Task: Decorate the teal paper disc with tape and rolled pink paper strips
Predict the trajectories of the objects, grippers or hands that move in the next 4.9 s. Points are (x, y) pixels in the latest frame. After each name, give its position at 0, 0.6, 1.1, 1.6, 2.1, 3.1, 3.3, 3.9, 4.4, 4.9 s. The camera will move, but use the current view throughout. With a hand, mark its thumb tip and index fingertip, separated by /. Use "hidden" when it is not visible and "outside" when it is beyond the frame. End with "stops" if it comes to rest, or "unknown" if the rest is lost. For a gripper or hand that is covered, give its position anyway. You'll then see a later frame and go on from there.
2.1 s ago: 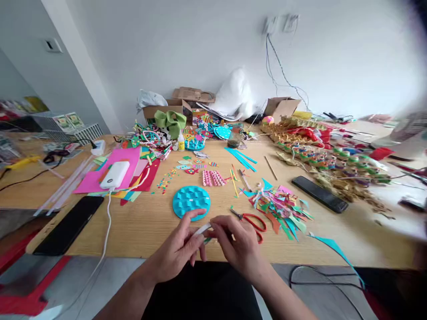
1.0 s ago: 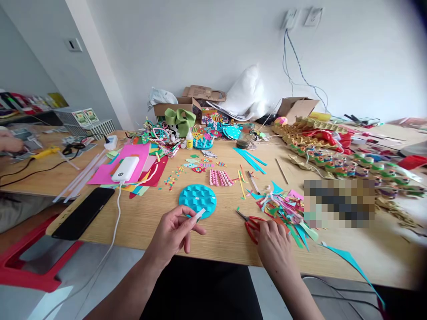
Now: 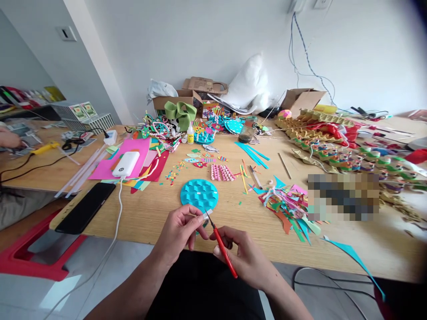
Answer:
white tape roll: (201, 222) (199, 222) (185, 211) (174, 201) (179, 202) (171, 198) (166, 198) (158, 190) (161, 186) (160, 187)
red-handled scissors: (222, 245) (220, 244) (222, 232) (216, 230) (215, 235) (261, 218) (261, 218) (261, 218) hidden hidden
small white tape piece: hidden hidden (212, 206) (200, 215) (196, 219) (191, 201) (187, 200) (182, 190) (183, 188) (182, 192)
left hand: (206, 215)/(203, 220) (205, 216)/(203, 221) (195, 211)/(191, 207) (196, 209)/(175, 180) (196, 209)/(181, 181) (188, 198)/(170, 178) (183, 197)/(166, 179) (174, 191)/(158, 176) (171, 191)/(165, 174) (170, 195)/(167, 174)
right hand: (210, 247)/(212, 249) (209, 241)/(209, 248) (219, 231)/(222, 235) (215, 233)/(219, 231) (211, 241)/(218, 240) (195, 203)/(196, 207) (187, 199)/(190, 207) (185, 192)/(187, 194) (186, 189)/(187, 191) (185, 193)/(187, 196)

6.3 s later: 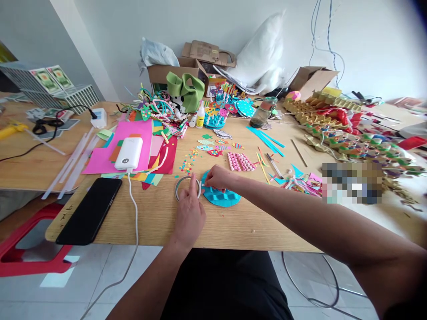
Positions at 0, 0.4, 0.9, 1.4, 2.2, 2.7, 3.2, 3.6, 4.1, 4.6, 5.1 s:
white tape roll: (187, 188) (188, 189) (188, 189) (189, 187) (190, 189) (191, 189) (193, 189) (190, 186) (221, 202) (242, 222) (236, 221)
left hand: (195, 201)/(195, 175) (195, 202)/(195, 175) (196, 202)/(195, 175) (197, 199)/(197, 172) (197, 199)/(199, 173) (197, 200)/(199, 174) (197, 201)/(199, 174) (195, 197)/(195, 171) (232, 211)/(220, 182) (253, 218)/(241, 210) (245, 213)/(235, 215)
right hand: (207, 186)/(206, 188) (207, 186)/(206, 189) (207, 186)/(207, 189) (204, 187)/(208, 190) (207, 185)/(208, 188) (216, 188)/(207, 187) (215, 189)/(209, 191) (215, 180)/(207, 178) (228, 189)/(228, 193) (262, 220)/(250, 214) (303, 219)/(289, 212)

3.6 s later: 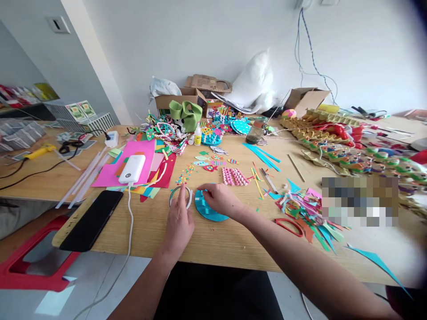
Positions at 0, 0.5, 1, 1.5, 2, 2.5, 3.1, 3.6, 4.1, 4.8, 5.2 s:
white tape roll: (181, 198) (207, 213) (220, 231) (217, 231) (222, 231) (225, 233) (225, 234) (227, 235) (201, 218) (203, 219) (198, 217)
red-handled scissors: (289, 226) (289, 226) (289, 226) (282, 228) (269, 238) (252, 257) (251, 255) (253, 254) (257, 245) (248, 250) (244, 254)
small white tape piece: hidden hidden hidden hidden hidden hidden hidden (229, 223) (237, 218) (225, 233) (218, 225)
left hand: (186, 210)/(186, 184) (216, 223)/(207, 195) (230, 227)/(223, 221) (225, 223)/(218, 227) (228, 223)/(222, 226) (232, 226)/(227, 230) (234, 229)/(229, 233) (234, 229)/(230, 233) (220, 223)/(202, 209) (227, 228)/(204, 195) (220, 220)/(201, 194)
right hand: (205, 193)/(199, 191) (213, 201)/(213, 205) (238, 229)/(228, 224) (298, 237)/(283, 229) (273, 241)/(267, 236) (243, 265)/(247, 262) (239, 258)/(247, 263) (244, 255)/(258, 263) (254, 243)/(259, 247) (244, 251)/(252, 254) (245, 253)/(252, 256)

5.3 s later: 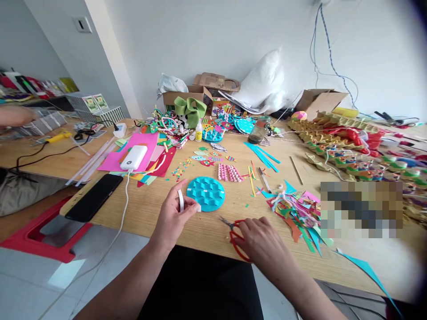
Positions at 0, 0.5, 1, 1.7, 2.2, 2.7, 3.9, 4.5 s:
white tape roll: (180, 201) (185, 205) (183, 206) (182, 209) (167, 203) (182, 214) (189, 212) (193, 211)
red-handled scissors: (236, 234) (260, 233) (264, 230) stops
small white tape piece: (199, 209) (206, 213) (205, 217) (213, 209) (218, 203) (214, 205) stops
left hand: (200, 203)/(186, 181) (203, 208)/(193, 184) (204, 214)/(200, 191) (198, 211)/(192, 188) (163, 187)/(160, 168) (196, 223)/(213, 218) (199, 224)/(210, 224) (202, 222)/(213, 223)
right hand: (237, 234)/(242, 238) (264, 228)/(273, 236) (213, 217)/(211, 223) (208, 218)/(207, 225) (218, 201)/(221, 208) (215, 206)/(217, 211) stops

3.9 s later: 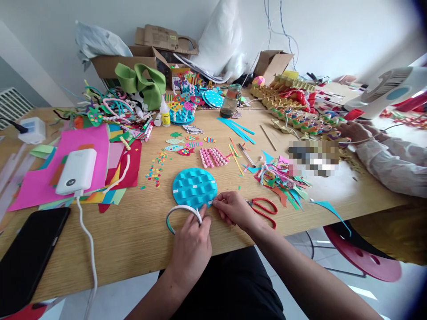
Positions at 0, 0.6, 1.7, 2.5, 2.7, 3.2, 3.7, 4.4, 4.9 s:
white tape roll: (183, 220) (187, 216) (190, 216) (190, 226) (195, 232) (233, 275) (214, 254) (210, 242) (210, 245)
red-handled scissors: (261, 208) (261, 208) (261, 208) (261, 208) (261, 208) (261, 208) (256, 210) (255, 239) (245, 257)
left hand: (199, 230)/(211, 223) (202, 226)/(213, 221) (202, 225)/(213, 215) (207, 242)/(219, 230) (213, 254)/(227, 238) (239, 275)/(236, 252) (223, 256)/(218, 250) (216, 241)/(212, 236) (218, 242)/(213, 238)
right hand: (212, 203)/(214, 207) (212, 203)/(213, 208) (211, 201)/(218, 207) (210, 223)/(205, 222) (220, 231)/(220, 235) (248, 266)/(242, 267) (258, 213)/(253, 206) (253, 250)/(248, 235) (238, 277)/(236, 256)

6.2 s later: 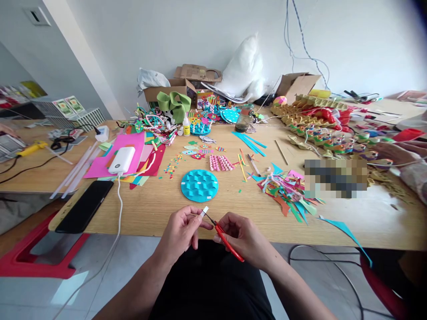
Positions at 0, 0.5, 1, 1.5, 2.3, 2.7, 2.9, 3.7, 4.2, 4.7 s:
white tape roll: (199, 218) (201, 219) (202, 219) (191, 212) (181, 200) (176, 198) (176, 197) (167, 194) (157, 184) (168, 192)
red-handled scissors: (225, 237) (227, 236) (228, 237) (226, 229) (220, 241) (253, 210) (253, 209) (252, 203) stops
small white tape piece: hidden hidden (209, 211) (211, 205) (195, 210) (194, 205) (195, 201) (194, 194) hidden hidden
left hand: (206, 213)/(206, 216) (206, 215)/(206, 217) (206, 215)/(207, 218) (200, 212)/(188, 189) (196, 205)/(184, 180) (190, 200)/(176, 180) (187, 200)/(176, 180) (178, 198)/(165, 179) (178, 200)/(176, 178) (178, 210)/(192, 197)
right hand: (211, 240)/(220, 234) (215, 238)/(220, 234) (215, 240)/(224, 235) (225, 228)/(230, 227) (221, 239)/(221, 235) (250, 209)/(253, 207) (257, 209)/(256, 204) (193, 191)/(198, 199) (196, 195)/(198, 198) (197, 196)/(196, 202)

